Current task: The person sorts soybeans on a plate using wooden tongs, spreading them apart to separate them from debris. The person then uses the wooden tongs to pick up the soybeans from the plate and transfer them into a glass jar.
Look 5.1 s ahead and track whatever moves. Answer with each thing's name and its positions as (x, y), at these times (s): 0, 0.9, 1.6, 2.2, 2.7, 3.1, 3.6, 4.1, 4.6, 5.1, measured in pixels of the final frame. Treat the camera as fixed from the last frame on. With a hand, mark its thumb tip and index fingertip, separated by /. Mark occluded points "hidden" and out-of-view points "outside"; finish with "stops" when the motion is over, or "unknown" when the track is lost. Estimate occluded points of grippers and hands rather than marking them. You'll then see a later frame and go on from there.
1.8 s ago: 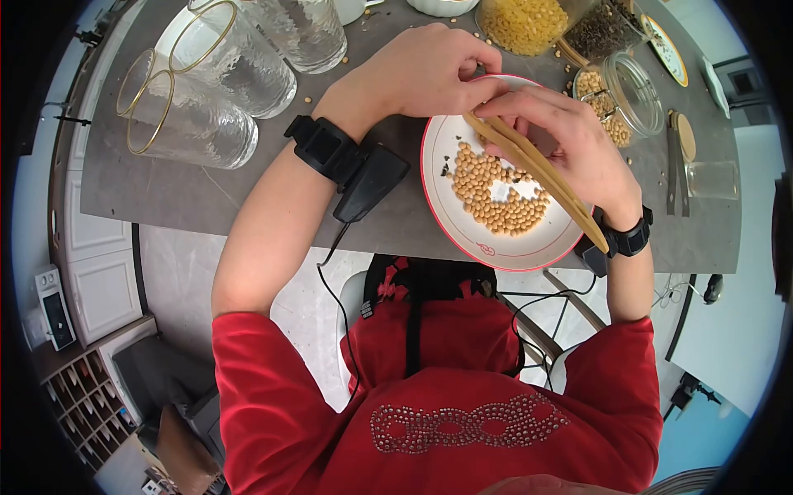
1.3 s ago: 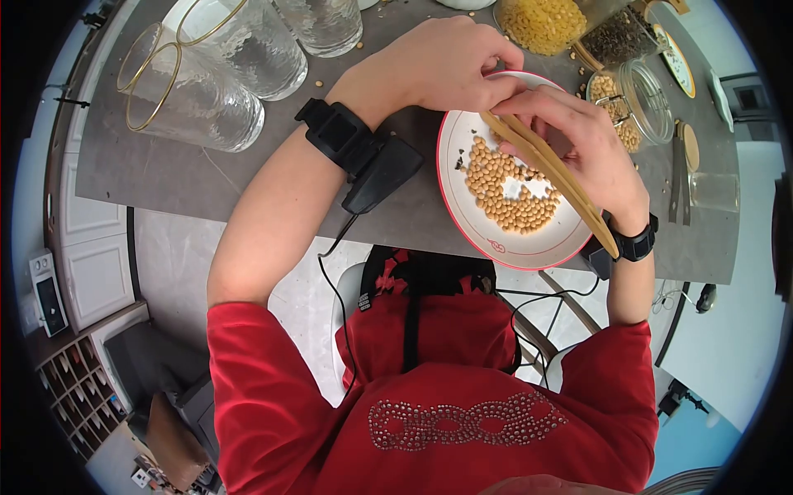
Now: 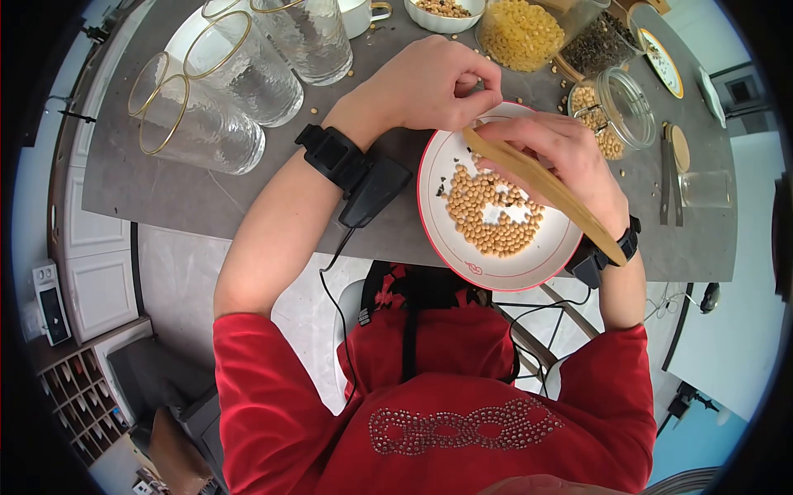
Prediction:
wooden tongs: (549, 187) (563, 176) (601, 158) (595, 157) (574, 161) (582, 158) (577, 154) (562, 151) (564, 165) (567, 156)
right hand: (499, 173)/(492, 139) (507, 156)/(502, 127) (514, 152)/(526, 143) (510, 148)/(513, 128) (507, 149)/(500, 116) (503, 152)/(505, 127) (504, 155)/(510, 141) (501, 159)/(513, 144) (506, 153)/(501, 126) (503, 147)/(494, 121)

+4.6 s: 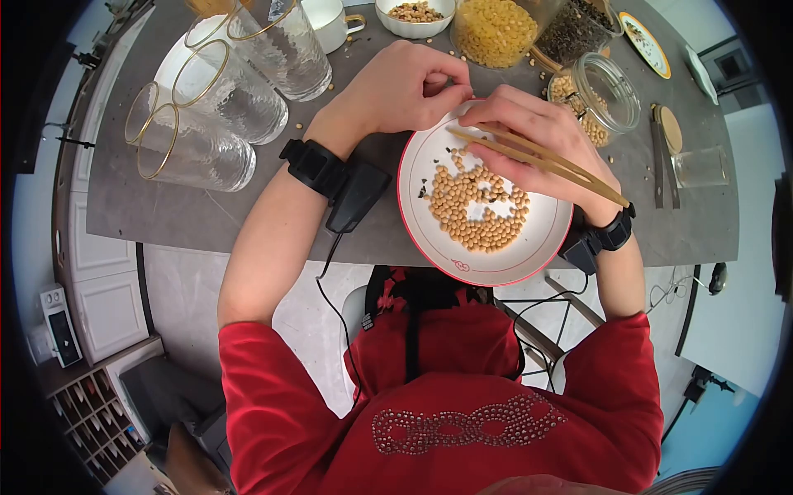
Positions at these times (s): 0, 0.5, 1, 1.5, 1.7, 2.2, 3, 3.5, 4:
wooden tongs: (541, 158) (543, 149) (541, 126) (536, 128) (536, 128) (535, 138) (543, 129) (691, 91) (684, 67)
right hand: (483, 152)/(474, 126) (478, 146)/(467, 122) (482, 149)/(474, 124) (479, 160)/(480, 139) (479, 162)/(480, 142) (480, 168)/(477, 146) (486, 153)/(482, 141) (628, 68)/(630, 57) (626, 54)/(632, 49)

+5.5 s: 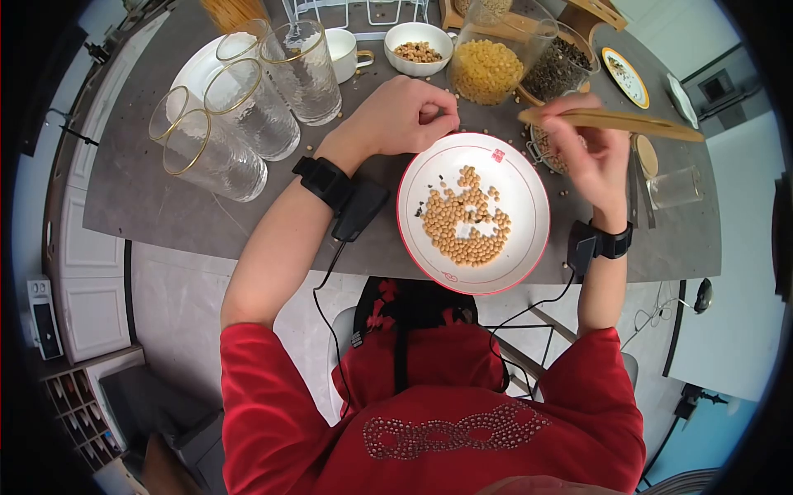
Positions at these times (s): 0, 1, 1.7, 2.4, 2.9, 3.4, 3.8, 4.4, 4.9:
wooden tongs: (612, 120) (607, 150) (559, 162) (558, 159) (558, 159) (558, 158) (558, 158) (554, 158) (531, 157)
left hand: (451, 124)/(444, 127) (448, 121)/(442, 124) (448, 116)/(445, 121) (446, 112)/(444, 120) (450, 113)/(445, 119) (450, 113)/(445, 119) (450, 113)/(446, 118) (449, 110)/(444, 117) (444, 108)/(442, 114)
right hand: (547, 121)/(547, 117) (530, 127)/(544, 127) (504, 153)/(522, 153) (505, 150)/(524, 153) (506, 149)/(526, 154) (506, 149)/(524, 152) (507, 149)/(525, 153) (502, 151)/(519, 151) (483, 180)/(482, 165)

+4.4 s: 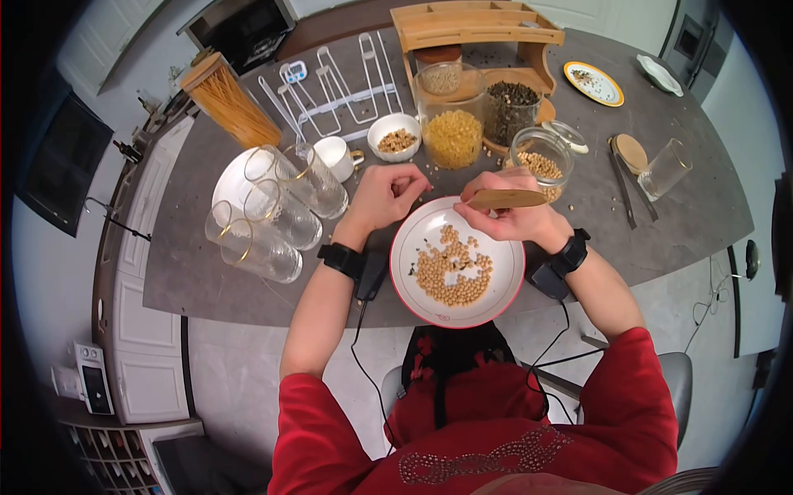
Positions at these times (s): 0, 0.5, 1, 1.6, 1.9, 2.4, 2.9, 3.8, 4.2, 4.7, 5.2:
wooden tongs: (503, 198) (486, 204) (477, 211) (472, 199) (474, 200) (585, 129) (575, 132) (473, 204) (473, 197) (566, 142) (585, 122)
right hand: (459, 207)/(472, 203) (451, 234)/(450, 222) (449, 234)/(448, 224) (448, 233)/(448, 223) (449, 229)/(444, 220) (526, 132)/(529, 135) (515, 135)/(525, 139) (446, 245)/(450, 227) (450, 235)/(453, 222) (503, 150)/(507, 147) (539, 116)/(540, 125)

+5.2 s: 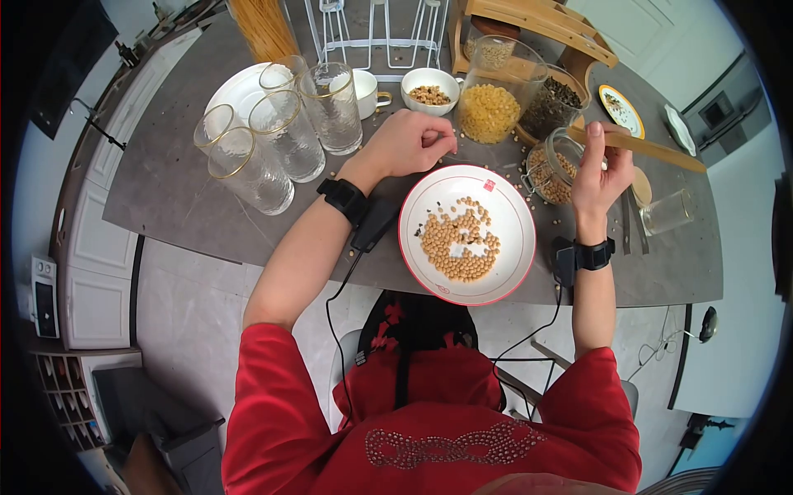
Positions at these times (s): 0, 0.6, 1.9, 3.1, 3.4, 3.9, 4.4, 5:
wooden tongs: (633, 145) (556, 176) (510, 167) (511, 167) (509, 166) (507, 164) stops
right hand: (595, 123)/(590, 131) (495, 178)/(508, 177) (472, 200)/(483, 189) stops

